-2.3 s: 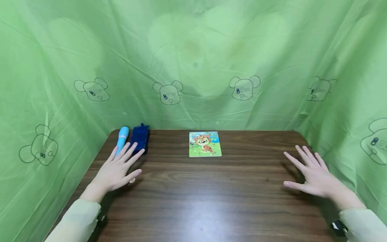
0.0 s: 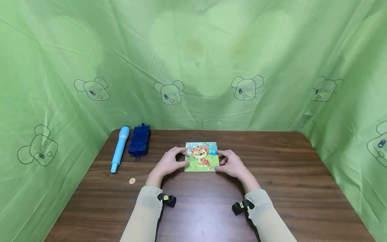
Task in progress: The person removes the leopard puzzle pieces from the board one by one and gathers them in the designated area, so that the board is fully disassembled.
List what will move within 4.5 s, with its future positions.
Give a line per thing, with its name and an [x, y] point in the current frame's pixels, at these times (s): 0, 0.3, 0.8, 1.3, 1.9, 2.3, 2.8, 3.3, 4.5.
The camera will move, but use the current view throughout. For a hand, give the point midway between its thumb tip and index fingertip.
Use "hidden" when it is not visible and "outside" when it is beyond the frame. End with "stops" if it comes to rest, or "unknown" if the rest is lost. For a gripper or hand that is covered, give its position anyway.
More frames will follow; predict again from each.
leopard puzzle board: [201, 157] [200, 164] [200, 164] [200, 166] [200, 166] [200, 165] [196, 166] stops
left hand: [187, 156] [187, 161] [188, 163] [188, 165] [188, 164] [188, 164] [185, 164] stops
right hand: [216, 161] [214, 166] [214, 169] [211, 158] [208, 158] [208, 159] [205, 160] stops

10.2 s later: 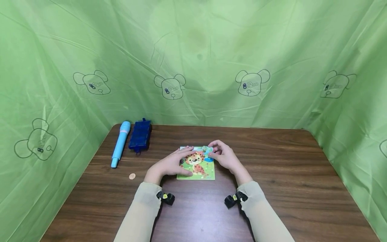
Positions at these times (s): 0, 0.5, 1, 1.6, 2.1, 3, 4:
blue-green corner puzzle piece: [208, 151] [211, 150] [242, 148] [274, 151] [278, 152] stops
right hand: [208, 151] [213, 149] [244, 146] [276, 148] [282, 150] stops

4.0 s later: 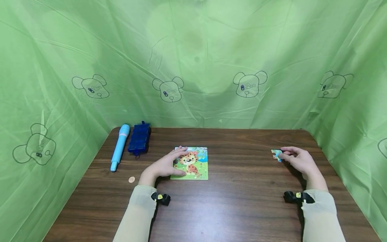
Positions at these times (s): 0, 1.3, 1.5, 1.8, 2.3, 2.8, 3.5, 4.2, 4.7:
right hand: [281, 152] [209, 153] [200, 151] [194, 154] [193, 156] [192, 156] [192, 156] stops

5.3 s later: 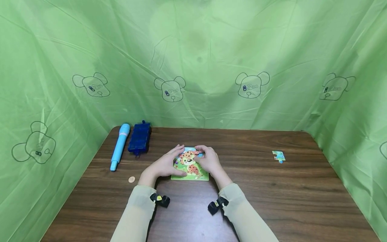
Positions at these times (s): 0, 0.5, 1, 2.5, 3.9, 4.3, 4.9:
left hand: [185, 162] [185, 161] [185, 161] [186, 168] [185, 171] [186, 171] [187, 168]

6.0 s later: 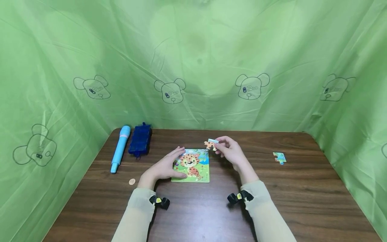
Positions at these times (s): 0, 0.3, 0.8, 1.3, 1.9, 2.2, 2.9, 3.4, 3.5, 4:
orange spotted puzzle piece: [211, 145] [234, 146] [262, 145] [262, 155] [260, 155] stops
right hand: [216, 144] [238, 143] [267, 146] [268, 152] [265, 154] [265, 155] [264, 155] [264, 155] [265, 155] [260, 150]

